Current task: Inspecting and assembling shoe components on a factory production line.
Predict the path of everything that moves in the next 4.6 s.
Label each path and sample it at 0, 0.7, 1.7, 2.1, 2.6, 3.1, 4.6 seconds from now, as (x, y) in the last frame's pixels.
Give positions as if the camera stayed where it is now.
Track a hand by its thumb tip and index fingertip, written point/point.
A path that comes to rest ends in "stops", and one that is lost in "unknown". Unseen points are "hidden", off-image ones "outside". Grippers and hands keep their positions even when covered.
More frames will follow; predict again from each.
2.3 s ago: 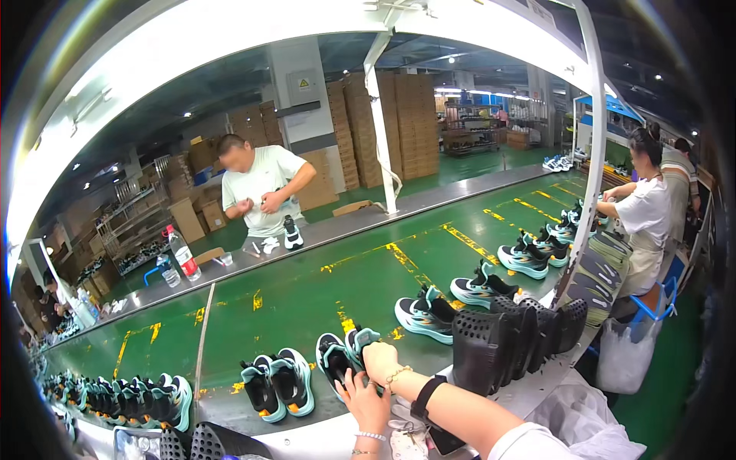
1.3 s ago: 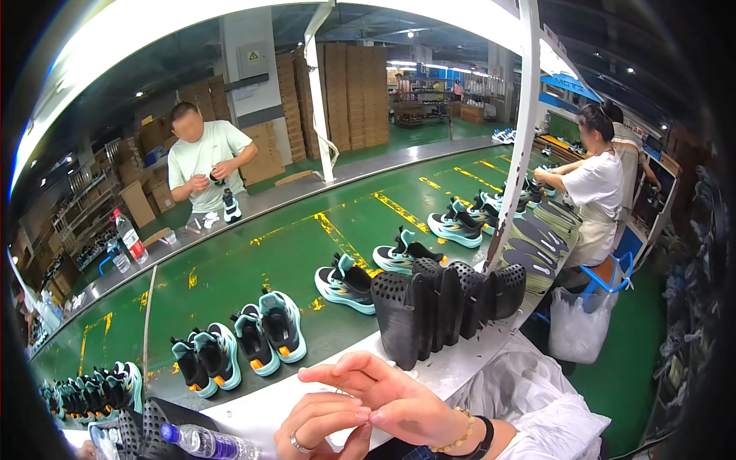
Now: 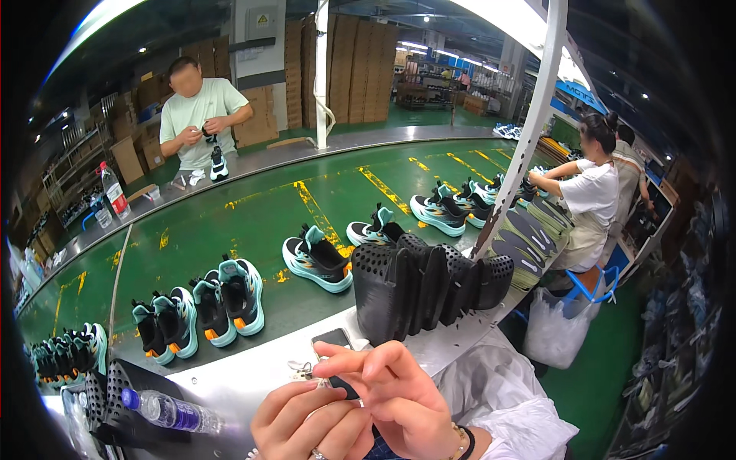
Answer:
keychain with nail clippers and white-pink tag: (304, 370) (304, 370) (304, 370) (304, 370) (304, 370) (344, 385) (444, 364)
left hand: (360, 416)/(367, 413) (346, 400)/(349, 401) (379, 422)/(377, 412) (388, 423)/(384, 415) (355, 367)/(350, 358) (353, 371)/(339, 356) (493, 382)/(489, 353)
right hand: (375, 413)/(361, 378) (365, 383)/(353, 363) (379, 412)/(379, 426) (389, 411)/(391, 417) (406, 372)/(409, 391) (409, 355)/(419, 372) (502, 362)/(486, 359)

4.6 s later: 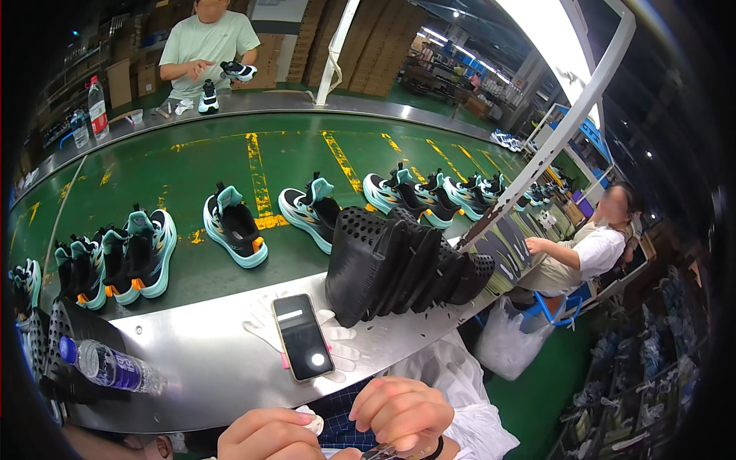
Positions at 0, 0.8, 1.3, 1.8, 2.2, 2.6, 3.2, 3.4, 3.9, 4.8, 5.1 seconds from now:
keychain with nail clippers and white-pink tag: (313, 426) (364, 406) (403, 402) (434, 383) (434, 372) (439, 372) (455, 368) (462, 366) (461, 357) (484, 348) (484, 344)
left hand: outside/(359, 456) outside/(382, 437) (409, 455)/(407, 433) (422, 441)/(422, 423) (437, 436)/(439, 412) (455, 432)/(456, 408) (471, 423)/(470, 400) (473, 426)/(471, 400) (476, 420)/(476, 392) (505, 407)/(505, 380) (505, 402)/(504, 375)
right hand: (390, 452)/(377, 431) (416, 437)/(400, 419) (436, 436)/(416, 420) (441, 421)/(424, 413) (453, 405)/(435, 413) (470, 411)/(451, 406) (481, 408)/(462, 396) (479, 410)/(464, 393) (489, 402)/(470, 387) (507, 393)/(491, 377) (505, 383)/(488, 370)

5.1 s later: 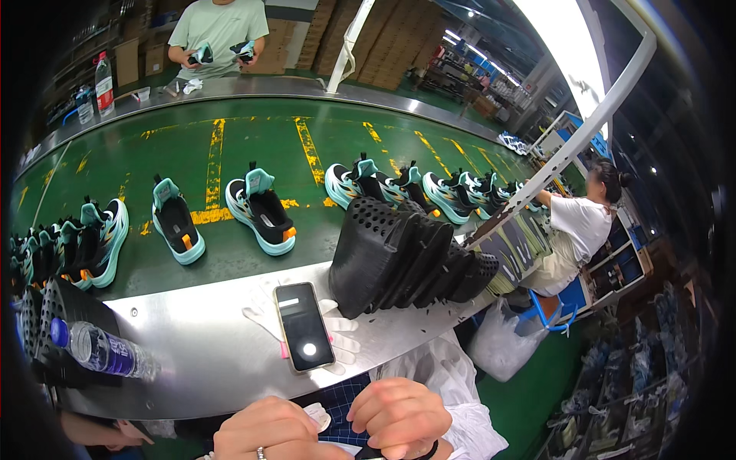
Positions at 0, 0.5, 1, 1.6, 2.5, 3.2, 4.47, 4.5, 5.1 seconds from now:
keychain with nail clippers and white-pink tag: (319, 419) (332, 415) (349, 410) (355, 417) (292, 324) (341, 307) stops
black and teal sneaker: (178, 221) (178, 221) (178, 221) (178, 221) (178, 221) (175, 220) (278, 210) stops
left hand: outside outside/(366, 456) outside/(381, 447) (373, 448)/(371, 430) (329, 331)/(318, 314) (186, 245)/(174, 242) (291, 261)/(286, 245) (288, 262)/(284, 246) (277, 257)/(270, 240)
right hand: outside/(368, 434) (398, 459)/(385, 434) (415, 454)/(394, 431) (392, 435)/(385, 417) outside outside (283, 217)/(298, 219) (278, 218)/(289, 221) (269, 230)/(276, 230)

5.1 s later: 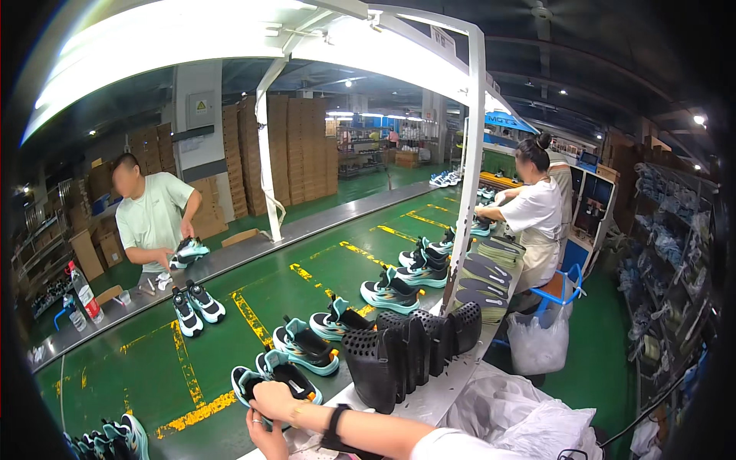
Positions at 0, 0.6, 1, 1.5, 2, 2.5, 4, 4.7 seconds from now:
black and teal sneaker: (250, 389) (263, 397) (252, 389) stops
black and teal sneaker: (290, 376) (290, 376) (289, 379) (278, 373) (275, 369) (273, 377) stops
black and teal sneaker: (306, 347) (306, 347) (306, 347) (306, 347) (306, 347) (306, 347) (294, 357) (309, 359)
black perforated insole: hidden (415, 334) (362, 323) hidden hidden hidden hidden hidden
left hand: (276, 419)/(262, 409) (270, 395)/(243, 383) (299, 396)/(282, 382) (307, 404)/(298, 399) (301, 403)/(291, 400) (321, 377)/(302, 359) (312, 387)/(301, 380) (352, 353)/(341, 352)
right hand: (255, 403)/(262, 400) (412, 333)/(424, 310) (376, 340)/(384, 310) (285, 381)/(288, 378) (278, 388)/(279, 378) (389, 329)/(410, 322) (303, 379)/(313, 375) (423, 316)/(438, 305)

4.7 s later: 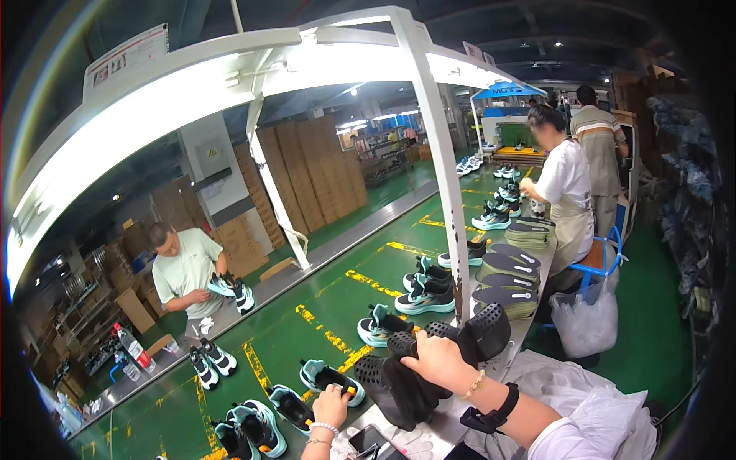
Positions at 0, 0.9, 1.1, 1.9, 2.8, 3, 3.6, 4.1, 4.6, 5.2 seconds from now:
black and teal sneaker: (331, 381) (311, 393) (311, 392) (309, 404) stops
left hand: (350, 395)/(340, 393) (334, 422)/(325, 418) (334, 421)/(325, 416) outside (410, 457)/(407, 451) (412, 453)/(408, 450) (417, 446)/(414, 441) (417, 441)/(415, 435) (425, 440)/(418, 430) (439, 431)/(433, 421)
right hand: (406, 360)/(424, 345) (312, 397)/(315, 399) (313, 395)/(315, 396) outside/(350, 432) (419, 453)/(403, 433) (424, 453)/(409, 426) (424, 440)/(412, 427) (420, 439)/(410, 428) (431, 433)/(417, 413) (437, 430)/(423, 407)

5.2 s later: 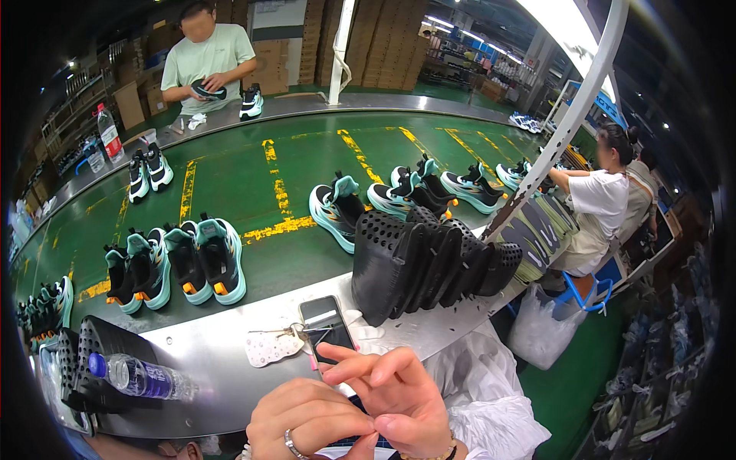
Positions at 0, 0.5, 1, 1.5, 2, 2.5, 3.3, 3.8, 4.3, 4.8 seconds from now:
left hand: (370, 431)/(371, 423) (371, 410)/(375, 405) (366, 399)/(372, 395) (368, 390)/(377, 385) (394, 386)/(402, 385) (388, 379)/(400, 379) (409, 374)/(415, 368) (392, 365)/(393, 369) (409, 366)/(421, 361) (409, 355)/(422, 351)
right hand: (367, 422)/(367, 378) (375, 407)/(373, 369) (368, 399)/(360, 373) (386, 383)/(373, 347) (399, 392)/(392, 352) (403, 382)/(398, 347) (404, 370)/(400, 351) (405, 363)/(400, 334) (423, 363)/(416, 326) (418, 357)/(416, 324)

